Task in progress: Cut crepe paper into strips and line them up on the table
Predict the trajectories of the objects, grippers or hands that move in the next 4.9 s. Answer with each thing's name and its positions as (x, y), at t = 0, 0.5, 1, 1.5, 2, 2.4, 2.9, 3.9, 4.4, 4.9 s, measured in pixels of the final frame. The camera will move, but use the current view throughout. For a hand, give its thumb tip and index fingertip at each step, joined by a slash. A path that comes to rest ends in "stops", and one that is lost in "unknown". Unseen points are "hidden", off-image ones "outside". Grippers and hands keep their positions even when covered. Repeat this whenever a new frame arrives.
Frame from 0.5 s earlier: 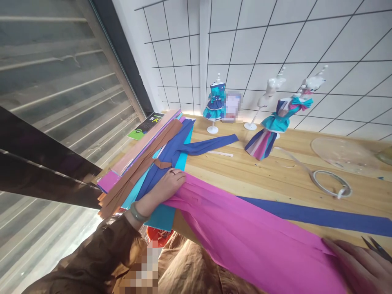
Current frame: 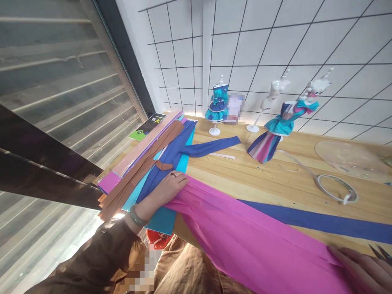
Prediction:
left hand: (184, 185)/(189, 182) (184, 185)/(189, 182) (189, 187)/(192, 182) (184, 184)/(193, 182) (183, 188)/(192, 182) (183, 189)/(194, 183) (183, 187)/(194, 183) (197, 185)/(194, 187) (204, 184)/(194, 182) (192, 185)/(191, 186)

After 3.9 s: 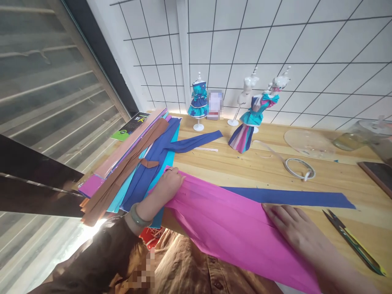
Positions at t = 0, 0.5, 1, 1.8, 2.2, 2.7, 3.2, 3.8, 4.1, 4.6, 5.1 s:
pink crepe paper sheet: (228, 227) (229, 228) (227, 226) (224, 224) (225, 224) (223, 224) (223, 222) (217, 220) (217, 219) (215, 219) (220, 222)
left hand: (183, 179)/(180, 181) (189, 177)/(180, 176) (178, 179)/(177, 180) (174, 180)/(176, 181) (176, 182)/(182, 179) (178, 181)/(182, 180) (196, 179)/(187, 174) (203, 180)/(187, 171) (202, 179)/(187, 171) (201, 178)/(186, 171) (186, 169)/(173, 169)
right hand: (281, 225)/(263, 210) (281, 223)/(261, 208) (293, 236)/(267, 215) (298, 233)/(275, 224) (292, 236)/(268, 217) (286, 233)/(266, 215) unknown

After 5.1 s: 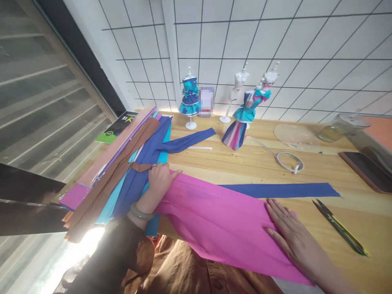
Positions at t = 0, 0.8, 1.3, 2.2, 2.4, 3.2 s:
left hand: (181, 171)/(167, 171) (159, 165)/(157, 166) (162, 171)/(162, 168) (223, 222)/(219, 190) (222, 221)/(219, 190) (221, 217)/(220, 190)
right hand: (268, 233)/(267, 206) (268, 235)/(267, 207) (268, 234)/(266, 207) (229, 221)/(230, 194) (213, 218)/(215, 192) (282, 230)/(295, 205)

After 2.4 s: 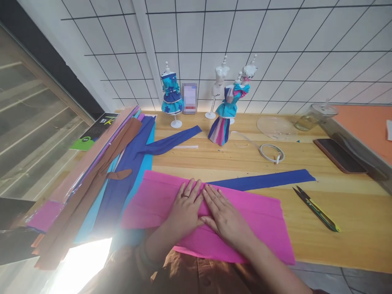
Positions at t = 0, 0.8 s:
right hand: (203, 219)/(203, 191) (268, 221)/(278, 196)

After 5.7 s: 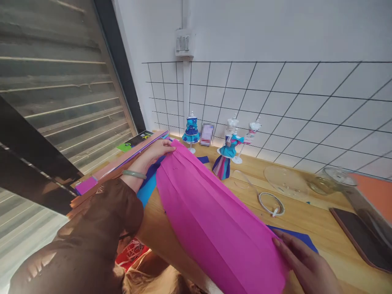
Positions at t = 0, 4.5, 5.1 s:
pink crepe paper sheet: (216, 219) (207, 206) (208, 203)
yellow and black thread snips: hidden (300, 270) (308, 281)
left hand: (178, 149)/(175, 148) (183, 201)/(184, 197) (218, 250)/(220, 250)
right hand: (276, 241)/(271, 233) (292, 279)/(289, 261) (310, 291)/(313, 270)

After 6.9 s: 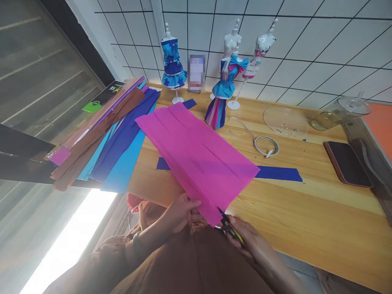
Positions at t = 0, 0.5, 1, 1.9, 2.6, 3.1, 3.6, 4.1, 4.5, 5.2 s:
yellow and black thread snips: (231, 228) (230, 228) (228, 230) (225, 228) (222, 225) (220, 225) (218, 222) (211, 215) (206, 210) (207, 209)
left hand: (207, 202)/(208, 199) (204, 201)/(206, 198) (205, 201)/(206, 198) (204, 203)/(206, 200) (203, 207)/(204, 198) (203, 205)/(203, 197) (202, 205)/(202, 197) (200, 205)/(199, 198) (198, 206)/(198, 198) (193, 193)/(197, 194)
right hand: (228, 215)/(225, 232) (227, 215)/(222, 232) (225, 218)/(223, 235) (224, 219)/(222, 235) (219, 214)/(222, 235) (216, 212)/(221, 234) (215, 209)/(220, 231) (209, 204)/(215, 231) (205, 205)/(214, 227) (206, 206)/(214, 226)

